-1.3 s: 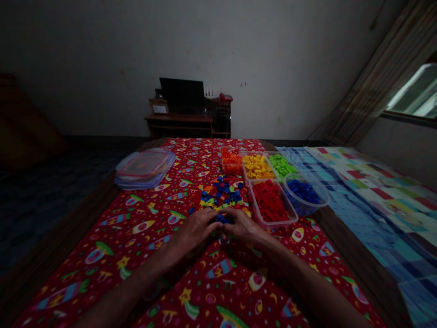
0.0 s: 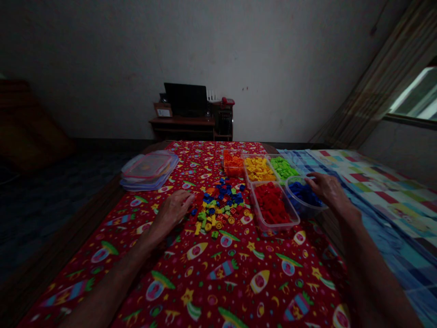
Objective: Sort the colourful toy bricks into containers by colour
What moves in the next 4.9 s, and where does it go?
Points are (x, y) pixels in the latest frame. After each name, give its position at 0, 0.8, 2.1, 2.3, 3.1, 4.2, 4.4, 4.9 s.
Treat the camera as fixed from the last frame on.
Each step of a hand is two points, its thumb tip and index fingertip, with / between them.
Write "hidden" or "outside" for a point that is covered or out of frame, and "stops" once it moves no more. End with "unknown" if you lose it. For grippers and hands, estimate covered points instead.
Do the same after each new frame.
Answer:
small bunch of blue bricks: hidden hidden hidden hidden hidden (217, 195) (221, 196) (226, 188)
left hand: (193, 195)/(194, 199) (221, 179)/(225, 180) (210, 198)/(207, 203) (211, 190)/(209, 195) (203, 192)/(207, 191) (219, 198)/(222, 187) (220, 196)/(218, 182) (220, 190)/(217, 180)
right hand: (306, 179)/(304, 177) (224, 182)/(225, 181) (225, 195)/(222, 188) (218, 198)/(215, 187) (277, 184)/(277, 180) (228, 198)/(225, 189) (224, 201)/(218, 191) (230, 192)/(226, 188)

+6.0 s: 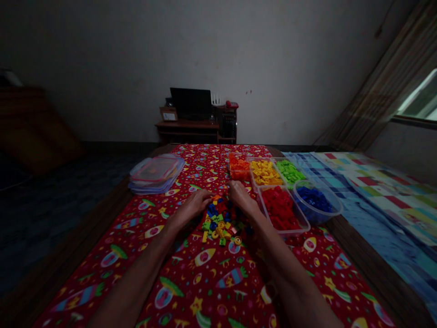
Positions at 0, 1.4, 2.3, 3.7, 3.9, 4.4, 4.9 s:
small bunch of orange bricks: hidden (209, 193) (214, 193) (211, 194) (211, 195) (214, 192) (235, 158)
left hand: (211, 199)/(214, 197) (201, 195)/(204, 191) (215, 198)/(212, 193) (204, 205)/(207, 204) (208, 207)/(208, 207) (212, 192)/(209, 192) (199, 191)/(199, 193)
right hand: (231, 192)/(225, 190) (213, 201)/(213, 197) (216, 201)/(213, 204) (213, 195)/(212, 193) (213, 196)/(213, 194) (215, 199)/(211, 197) (233, 159)/(232, 160)

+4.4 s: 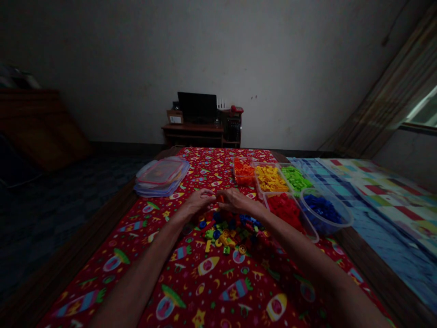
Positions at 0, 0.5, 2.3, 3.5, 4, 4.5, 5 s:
small bunch of orange bricks: (220, 198) (241, 163) hidden hidden hidden hidden hidden
left hand: (217, 198)/(214, 197) (204, 196)/(204, 197) (218, 201)/(214, 204) (267, 242)/(264, 233) (236, 207)/(236, 206) (216, 210)/(220, 206) (221, 206)/(226, 204)
right hand: (220, 204)/(216, 202) (239, 164)/(238, 166) (292, 183)/(286, 182) (274, 183)/(270, 185) (261, 200)/(256, 201) (245, 219)/(241, 218) (247, 211)/(236, 200)

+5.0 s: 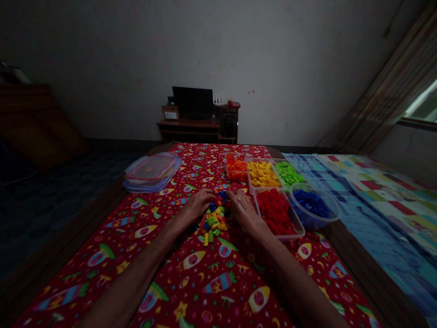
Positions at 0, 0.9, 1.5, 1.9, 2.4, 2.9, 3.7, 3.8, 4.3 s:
small bunch of red bricks: (218, 200) (219, 197) (272, 174) (269, 184) hidden hidden hidden hidden hidden
left hand: (211, 202)/(216, 200) (219, 197)/(221, 189) (213, 204)/(214, 205) (213, 200)/(214, 199) (215, 195)/(213, 189) (218, 193)/(219, 194) (212, 201)/(212, 199) (210, 199)/(209, 197) (216, 193)/(215, 203)
right hand: (236, 207)/(225, 195) (226, 206)/(218, 196) (273, 174)/(271, 173) (269, 182)/(267, 183) (245, 188)/(241, 182) (243, 195)/(236, 188) (229, 208)/(222, 205) (229, 209)/(222, 206) (219, 203)/(216, 192)

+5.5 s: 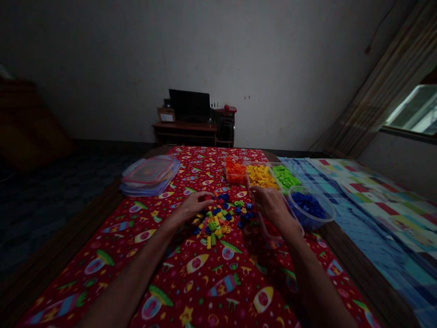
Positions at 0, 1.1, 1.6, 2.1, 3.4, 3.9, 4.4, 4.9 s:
left hand: (217, 202)/(215, 199) (203, 200)/(206, 197) (205, 200)/(208, 193) (205, 200)/(208, 196) (203, 201)/(208, 201) (207, 209)/(211, 204) (208, 206)/(208, 199) (213, 196)/(211, 191)
right hand: (253, 198)/(249, 192) (238, 207)/(236, 208) (232, 201)/(230, 200) unknown

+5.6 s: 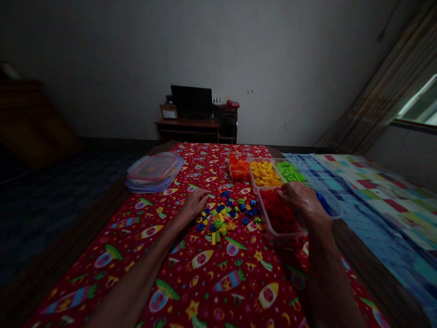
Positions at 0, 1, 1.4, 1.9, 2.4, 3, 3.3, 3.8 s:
left hand: (207, 196)/(212, 195) (212, 218)/(207, 216) (212, 214)/(208, 215) (216, 199)/(209, 208) (216, 202)/(217, 203) (224, 209)/(227, 194) (223, 199)/(224, 192) (224, 204)/(227, 201)
right hand: (279, 191)/(282, 196) (233, 213)/(227, 209) (236, 211)/(230, 207) (241, 208)/(234, 205) (277, 187)/(276, 186) (233, 206)/(230, 209) (271, 194)/(269, 198) (283, 210)/(267, 201)

